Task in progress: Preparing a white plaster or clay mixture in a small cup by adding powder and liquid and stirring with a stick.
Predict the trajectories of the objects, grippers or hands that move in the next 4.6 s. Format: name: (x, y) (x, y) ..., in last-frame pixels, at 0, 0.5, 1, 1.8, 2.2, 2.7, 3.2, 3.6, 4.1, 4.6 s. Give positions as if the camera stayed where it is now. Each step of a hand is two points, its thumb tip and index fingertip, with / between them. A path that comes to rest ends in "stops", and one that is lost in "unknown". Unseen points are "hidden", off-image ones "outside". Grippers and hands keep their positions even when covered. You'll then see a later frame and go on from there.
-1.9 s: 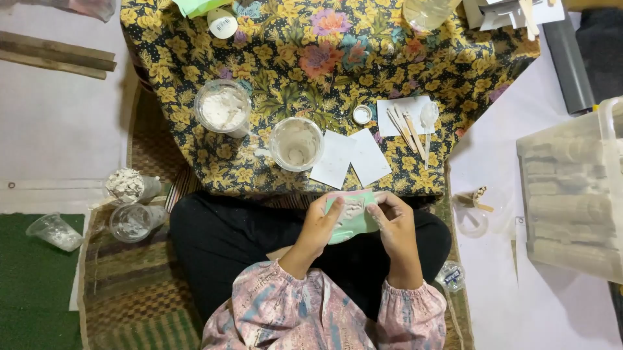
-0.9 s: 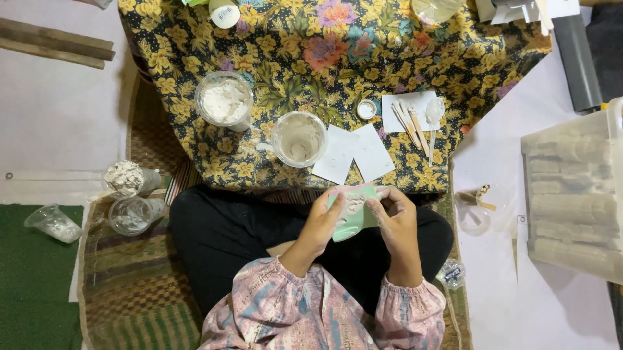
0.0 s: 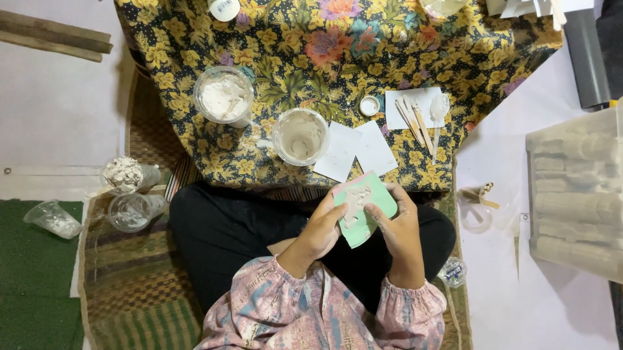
green silicone figure mold: (363, 207) (363, 207) (358, 204) (348, 149) (367, 75) (369, 125) (350, 148) (344, 146) (345, 150) (357, 144)
left hand: (346, 205)/(349, 181) (344, 204)/(347, 180) (336, 200)/(341, 180) (304, 150)/(319, 112) (344, 82)/(333, 44) (324, 199)/(327, 182) (329, 191)/(330, 176) (322, 187)/(328, 174) (325, 182)/(328, 169) (342, 175)/(346, 157)
right hand: (361, 205)/(371, 191) (364, 203)/(373, 187) (369, 214)/(374, 196) (375, 153)/(366, 134) (388, 78)/(379, 65) (386, 133)/(384, 123) (365, 156)/(360, 145) (347, 162)/(341, 155) (337, 154)/(345, 110) (356, 159)/(362, 111)

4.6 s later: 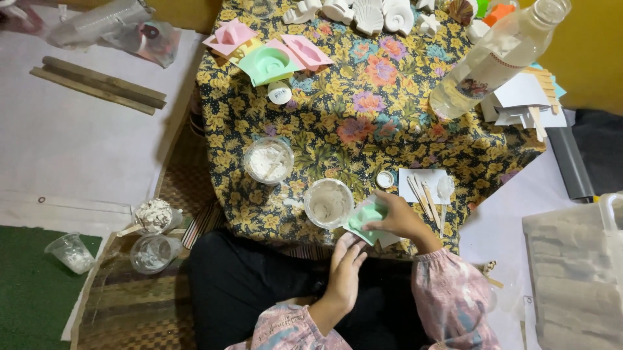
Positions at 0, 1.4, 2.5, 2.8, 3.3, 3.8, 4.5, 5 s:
green silicone figure mold: (367, 220) (390, 35) (389, 77) stops
white paper card: (368, 225) (395, 14) (394, 78) stops
green spiral silicone mold with pink edge: (268, 63) (262, 25) (278, 199) (323, 217) stops
plaster-stained plastic mixing cup: (329, 203) (329, 203) (374, 168) (373, 174) (365, 171) stops
left hand: (356, 248)/(360, 231) (234, 30)/(239, 44) (252, 205)/(258, 205) (304, 217)/(305, 223) (274, 200)/(275, 191) (250, 186)/(240, 180) (246, 186)/(233, 174) (245, 188)/(234, 175)
right hand: (366, 233)/(373, 191) (390, 55)/(401, 40) (344, 201)/(364, 174) (344, 194)/(372, 169) (428, 212)/(432, 204) (436, 224)/(458, 215) (430, 229)/(463, 223) (435, 229)/(466, 224)

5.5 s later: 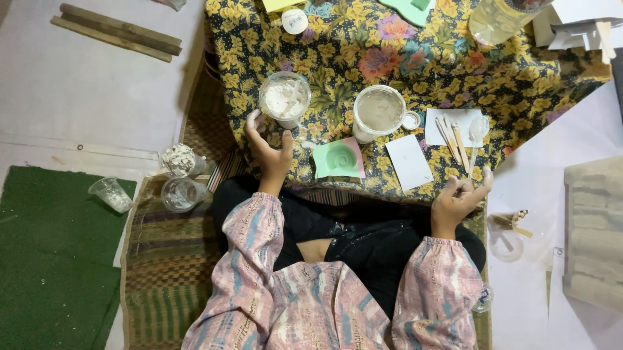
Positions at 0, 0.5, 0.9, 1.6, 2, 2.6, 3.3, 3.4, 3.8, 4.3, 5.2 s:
green spiral silicone mold with pink edge: (338, 158) (338, 158) (318, 138) (308, 124) stops
plaster-stained plastic mixing cup: (378, 112) (378, 112) (378, 112) (387, 109) (373, 150) (364, 151) stops
clear cup of white powder: (285, 97) (287, 96) (274, 113) (277, 173) (308, 188) (325, 206) (334, 218) (337, 220) (339, 221) (343, 213) (342, 200)
clear plastic spoon: (290, 103) (291, 103) (280, 121) (285, 181) (326, 192) (345, 211) (352, 226) (355, 227) (359, 226) (371, 218) (370, 202)
left hand: (287, 131)/(256, 110) (318, 122)/(267, 95) (298, 120)/(258, 97) (319, 181)/(273, 147) (341, 200)/(296, 162) (348, 218)/(316, 175) (350, 230)/(328, 189) (354, 231)/(330, 190) (357, 231)/(333, 191) (359, 224)/(336, 185) (360, 214)/(334, 173)
right hand: (457, 174)/(487, 166) (357, 165)/(378, 154) (342, 147)/(347, 139) (358, 122)/(397, 106) (349, 168)/(381, 147) (347, 217)/(345, 209) (360, 239)/(364, 241) (360, 236)/(363, 239) (364, 237)/(362, 226) (381, 227)/(383, 221) (399, 214)/(401, 209)

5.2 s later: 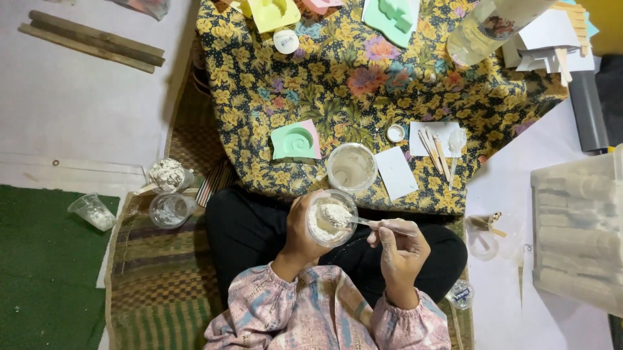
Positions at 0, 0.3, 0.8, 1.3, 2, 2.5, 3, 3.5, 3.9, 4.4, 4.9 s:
clear cup of white powder: (331, 219) (329, 216) (325, 212) (324, 210) (316, 207) (304, 203) (307, 206) (316, 213) stops
clear plastic spoon: (358, 221) (360, 216) (359, 211) (357, 211) (369, 199) (377, 178) (375, 192) (335, 222) (337, 223) (343, 218) (346, 213)
left hand: (347, 228)/(322, 192) (344, 226)/(317, 191) (342, 222)/(315, 187) (344, 222)/(314, 188) (342, 218)/(305, 182) (331, 216)/(292, 182) (331, 217)/(294, 182) (333, 223)/(304, 187) (337, 226)/(308, 188) (336, 224)/(309, 188) (334, 220)/(307, 186)
right hand: (383, 229)/(386, 225) (383, 223)/(387, 220) (384, 216)/(387, 212) (378, 212)/(380, 214) (398, 198)/(400, 199) (388, 179)/(386, 181) (384, 193)/(377, 191) (342, 237)/(339, 234) (346, 234)/(340, 224) (357, 220)/(357, 218) (365, 218)/(367, 215)

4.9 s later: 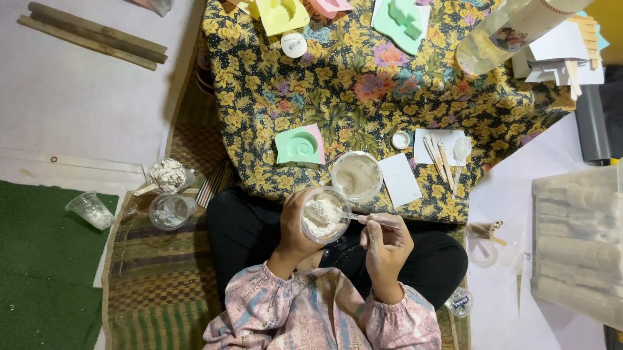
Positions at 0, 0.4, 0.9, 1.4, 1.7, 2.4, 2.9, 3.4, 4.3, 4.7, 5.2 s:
clear cup of white powder: (324, 215) (323, 214) (323, 214) (321, 213) (308, 206) (310, 209) (316, 210) (321, 217) (323, 216) (322, 213) (309, 207)
clear plastic spoon: (352, 217) (352, 217) (352, 216) (362, 210) (391, 187) (373, 197) (385, 212) (341, 226) (348, 219) (353, 215) (386, 191)
left hand: (340, 223)/(314, 189) (339, 223)/(313, 188) (344, 228)/(315, 190) (342, 224)/(310, 189) (332, 217)/(294, 184) (333, 218)/(298, 186) (333, 219)/(302, 186) (337, 223)/(309, 192) (340, 220)/(312, 190) (339, 220)/(310, 188) (335, 216)/(295, 185)
right hand: (372, 222)/(374, 219) (370, 222)/(374, 220) (374, 215)/(374, 216) (390, 209)/(391, 209) (422, 190)/(424, 193) (383, 201)/(373, 202) (410, 227)/(417, 228) (350, 244)/(346, 241) (364, 226)/(368, 224) (378, 219)/(382, 215) (416, 195)/(416, 196)

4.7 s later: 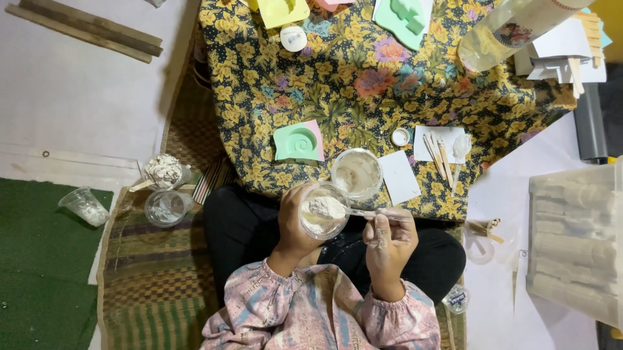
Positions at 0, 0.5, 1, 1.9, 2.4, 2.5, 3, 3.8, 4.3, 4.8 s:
clear cup of white powder: (323, 210) (310, 203) (304, 201) (297, 187) (263, 89) (263, 87) (274, 94) (275, 102) stops
clear plastic spoon: (355, 212) (388, 188) (364, 189) (315, 190) hidden hidden hidden hidden hidden hidden
left hand: (340, 217)/(312, 185) (336, 213)/(296, 181) (332, 210)/(290, 179) (327, 200)/(287, 164) (289, 105)/(253, 69) (290, 102)/(253, 66) (298, 112)/(268, 75) (251, 163)/(233, 155) (273, 152)/(269, 143) (269, 154)/(266, 144)
right hand: (381, 217)/(384, 212) (420, 192)/(420, 193) (368, 194)/(362, 193) (317, 205)/(318, 177) (424, 207)/(438, 203) (430, 204)/(444, 199) (444, 203)/(457, 194) (428, 186)/(443, 183) (415, 181)/(424, 172) (419, 181)/(426, 174)

